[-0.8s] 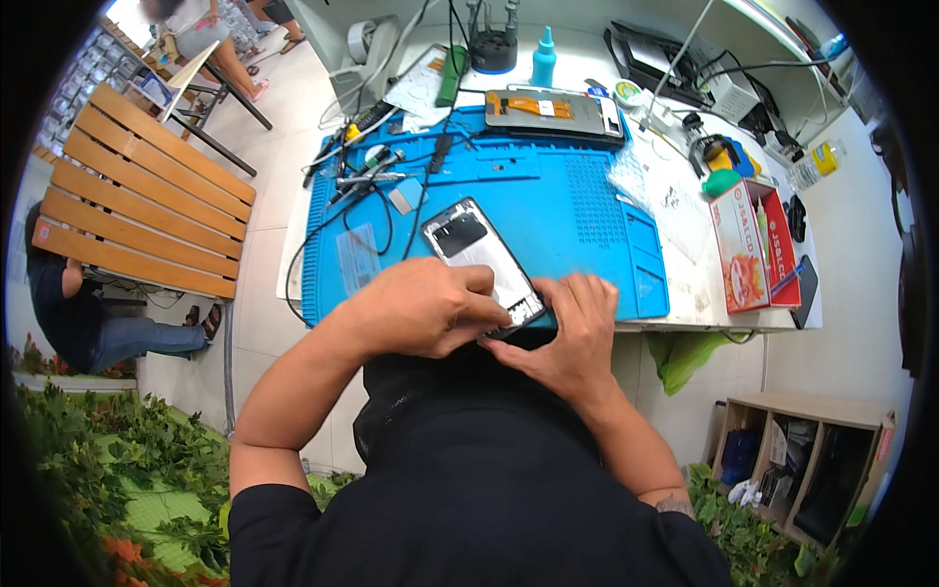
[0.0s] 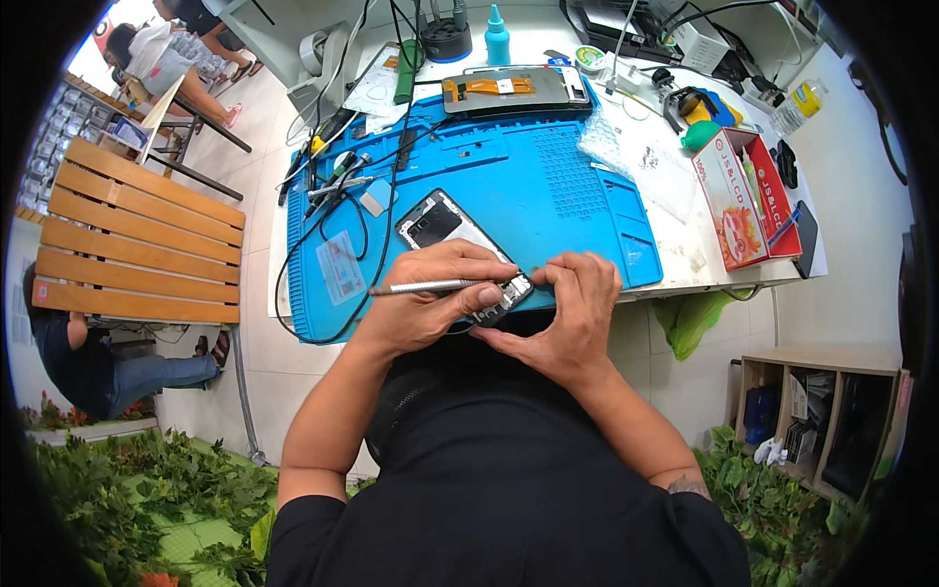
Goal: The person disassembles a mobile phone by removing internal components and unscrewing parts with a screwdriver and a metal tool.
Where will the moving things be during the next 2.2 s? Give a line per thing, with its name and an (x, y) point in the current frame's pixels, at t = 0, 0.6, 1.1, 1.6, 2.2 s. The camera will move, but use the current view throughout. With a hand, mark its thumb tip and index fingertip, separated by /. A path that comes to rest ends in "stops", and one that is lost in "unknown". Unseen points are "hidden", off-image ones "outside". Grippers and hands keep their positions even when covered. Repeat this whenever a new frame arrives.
slim metal tool: (437, 286) (458, 281) (466, 242) (418, 160) (408, 146)
left hand: (496, 288)/(503, 265) (502, 292)/(507, 279) (505, 275)/(505, 259) (452, 202)/(445, 188) (436, 184)/(427, 172)

